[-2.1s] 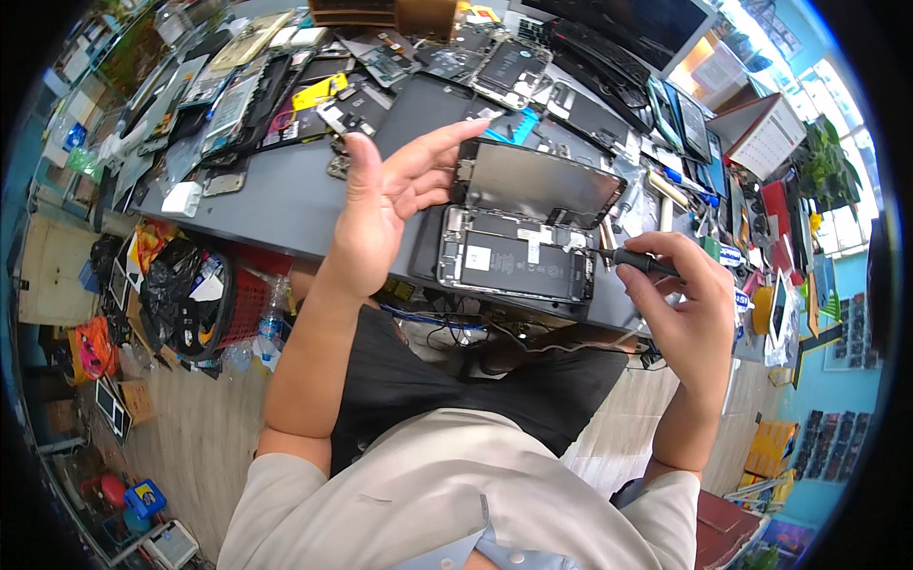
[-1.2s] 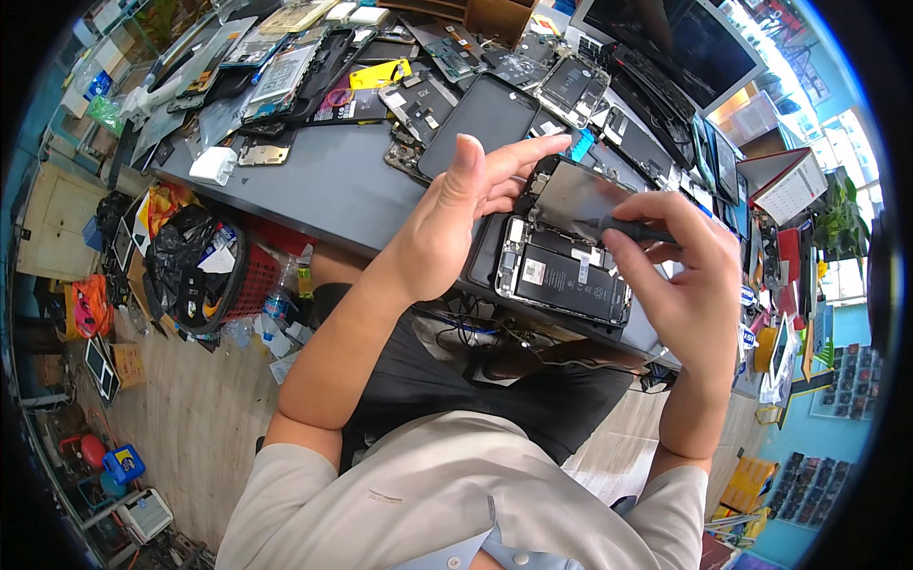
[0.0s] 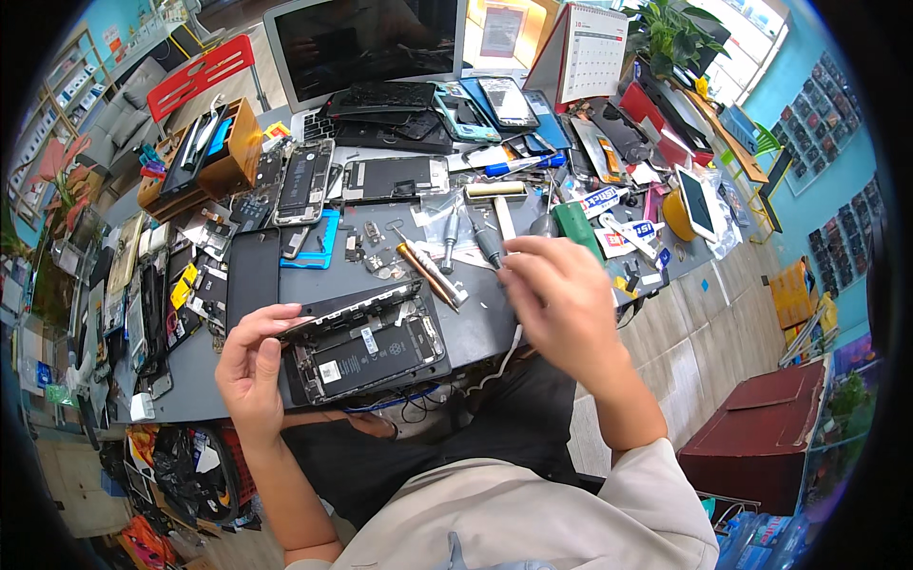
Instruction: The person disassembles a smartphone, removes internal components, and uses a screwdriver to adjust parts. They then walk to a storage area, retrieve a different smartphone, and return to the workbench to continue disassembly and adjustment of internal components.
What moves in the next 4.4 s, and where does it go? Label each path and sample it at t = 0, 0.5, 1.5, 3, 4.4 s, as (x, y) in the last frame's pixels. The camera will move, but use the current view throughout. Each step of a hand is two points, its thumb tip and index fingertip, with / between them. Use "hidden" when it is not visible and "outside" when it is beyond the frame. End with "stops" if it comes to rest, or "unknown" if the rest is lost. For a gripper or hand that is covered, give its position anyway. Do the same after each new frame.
left hand: (272, 340)/(280, 322) (283, 370)/(282, 329) (334, 381)/(306, 310) (302, 314)/(298, 281) (303, 315)/(300, 275)
right hand: (510, 275)/(516, 263) (603, 197)/(606, 187) (501, 146)/(502, 136) (195, 126)/(193, 123) (186, 138)/(179, 128)

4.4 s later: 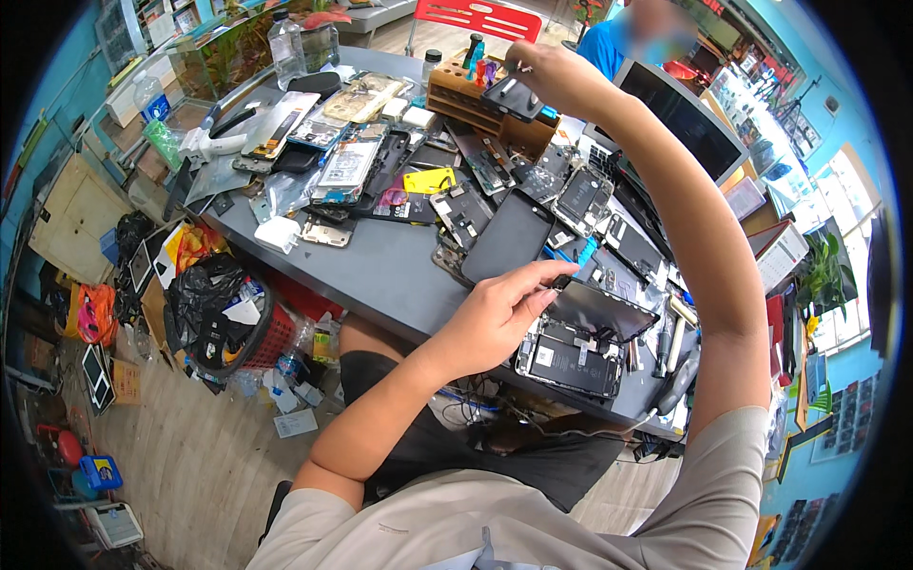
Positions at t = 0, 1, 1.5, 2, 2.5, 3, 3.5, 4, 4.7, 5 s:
opened smartphone with hinged screen: (582, 339) (571, 340) (564, 343) (562, 343) stops
black precision screwdriver: (514, 68) (607, 307) (597, 301) (595, 301) (583, 301) stops
left hand: (550, 298)/(569, 270) (540, 276)/(574, 256) (538, 271)/(573, 257) stops
right hand: (513, 73)/(510, 59) (597, 306)/(604, 293) (579, 308)/(587, 297) (576, 309)/(583, 299) (559, 303)/(582, 300) (556, 304)/(575, 297) (558, 310)/(581, 294) stops

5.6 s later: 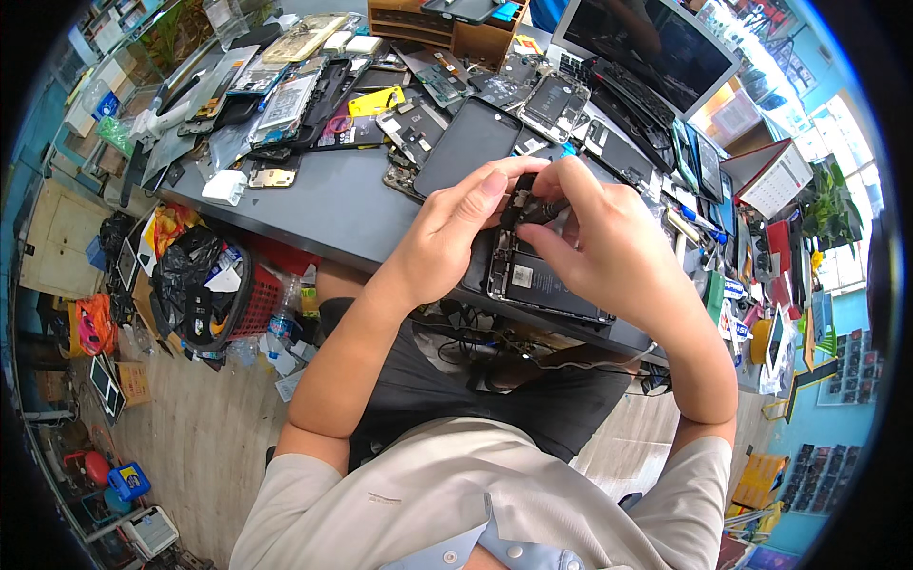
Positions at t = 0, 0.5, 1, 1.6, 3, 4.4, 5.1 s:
opened smartphone with hinged screen: (529, 262) (530, 261) (532, 261) (533, 262) (550, 254) (557, 266) (543, 264)
black precision screwdriver: (551, 215) (552, 214) (557, 213) (563, 214) (654, 274) hidden hidden
left hand: (492, 172)/(533, 167) (490, 169)/(534, 165) (490, 167)/(538, 163) (486, 168)/(536, 161) (485, 193)/(501, 163) (487, 239)/(502, 223) (474, 208)/(494, 204)
right hand: (534, 230)/(553, 200) (538, 232)/(555, 199) (545, 231)/(559, 198) (544, 233)/(563, 206) (648, 268)/(663, 275) (634, 314)/(645, 301) (621, 282)/(630, 284)

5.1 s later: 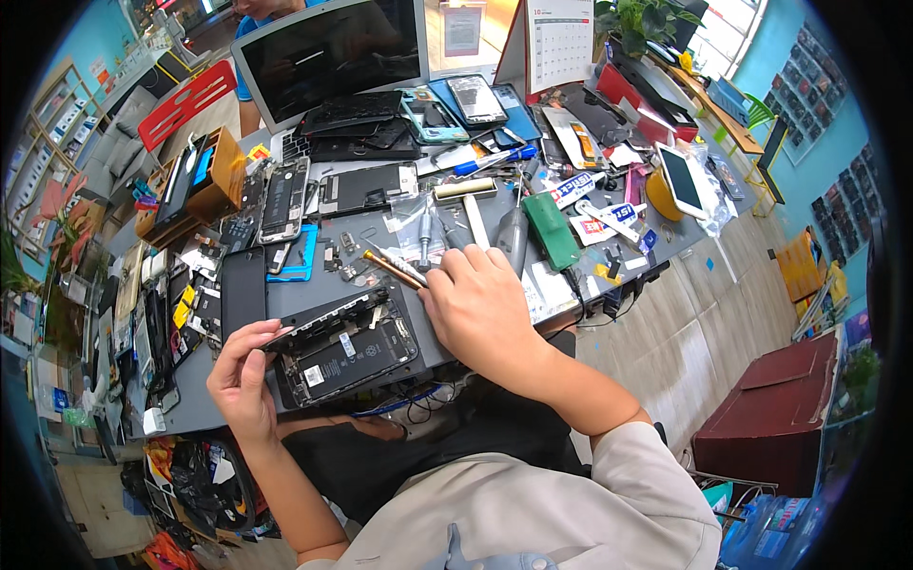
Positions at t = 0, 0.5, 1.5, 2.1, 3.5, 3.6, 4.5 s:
opened smartphone with hinged screen: (344, 342) (340, 333) (328, 339) stops
silver precision screwdriver: (425, 231) (448, 265) (349, 362) (347, 359) (355, 349) (355, 349) (398, 343)
left hand: (256, 351)/(268, 335) (261, 331)/(265, 306) (275, 335)/(268, 297) (276, 331)/(265, 292) stops
right hand: (432, 296)/(441, 290) (479, 305)/(457, 280) (375, 386)/(348, 373) (373, 383)/(346, 366) (376, 365)/(354, 351) (375, 364)/(355, 350) (338, 379)/(327, 359)

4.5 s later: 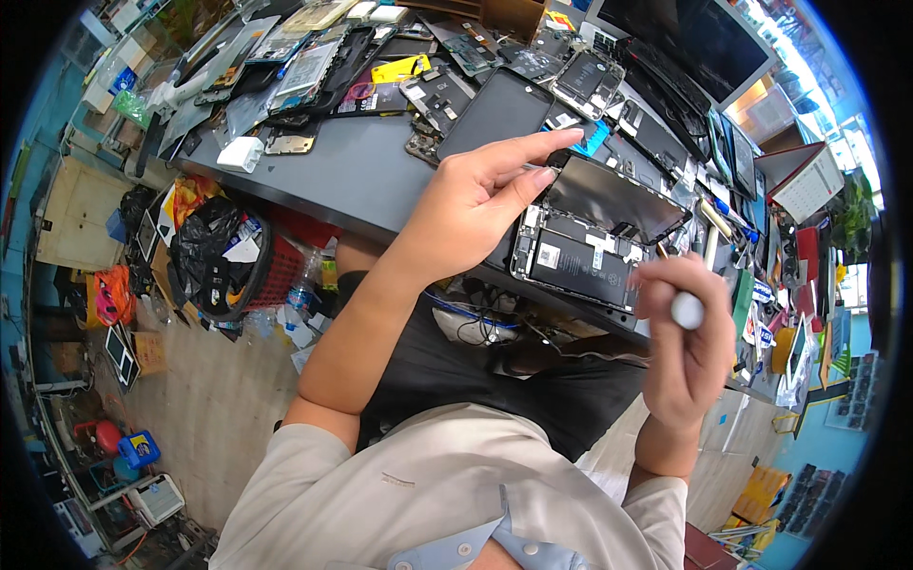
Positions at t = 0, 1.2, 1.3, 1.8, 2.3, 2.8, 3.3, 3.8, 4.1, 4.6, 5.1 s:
opened smartphone with hinged screen: (592, 235) (590, 195) (588, 191) (588, 190) (590, 191) (592, 227) stops
silver precision screwdriver: (685, 306) hidden hidden hidden (563, 270) (621, 313) (596, 313) (585, 345) (587, 342) (581, 315) (573, 309)
left hand: (547, 180)/(566, 140) (534, 143)/(577, 134) stops
right hand: (643, 297)/(649, 272) (564, 248)/(548, 212) (566, 246)/(550, 210) (564, 249)/(551, 214) (562, 251)/(554, 211) (614, 295)/(597, 248) (545, 321)/(552, 241) (570, 306)/(549, 233) (583, 298)/(551, 231) (536, 315)/(552, 238) (528, 318)/(545, 235)

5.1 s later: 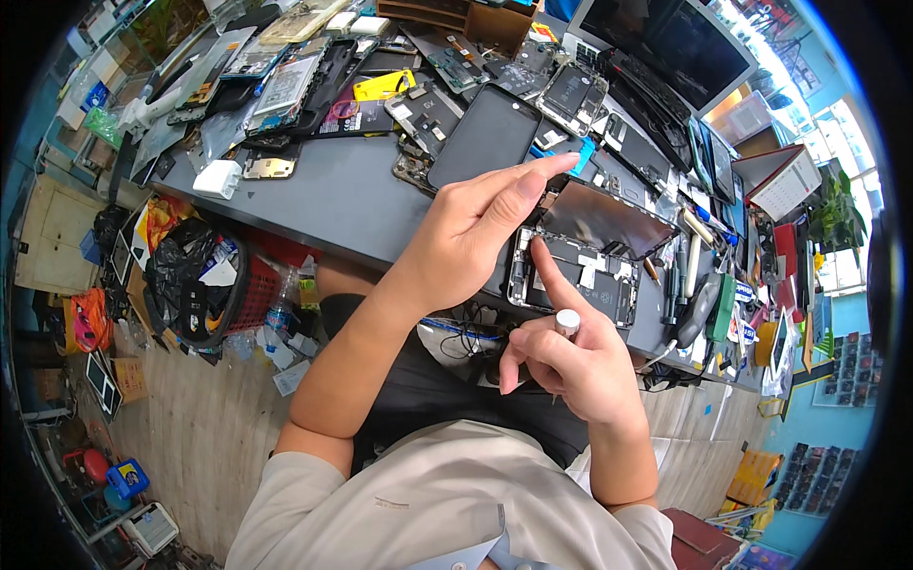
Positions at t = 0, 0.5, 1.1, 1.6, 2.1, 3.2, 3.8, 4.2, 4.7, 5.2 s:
silver precision screwdriver: (566, 328) (573, 324) (555, 323) (568, 361) (574, 323) (567, 359) (571, 354) (571, 350) (564, 349) (564, 322)
left hand: (529, 174)/(563, 158) (528, 174)/(564, 160) (531, 177)/(564, 162) (533, 175)/(564, 162) (532, 176)/(565, 163) (531, 175)/(562, 162) (526, 174)/(555, 157) (525, 173)/(551, 159) (538, 189)/(556, 156) (536, 196)/(553, 159)
right hand: (524, 340)/(534, 254) (527, 331)/(533, 261) (516, 336)/(531, 253) (559, 323)/(532, 252) (536, 327)/(535, 261) (562, 317)/(533, 248) (584, 311)/(536, 242) (591, 304)/(549, 242) (584, 305)/(538, 241) (539, 324)/(531, 254)

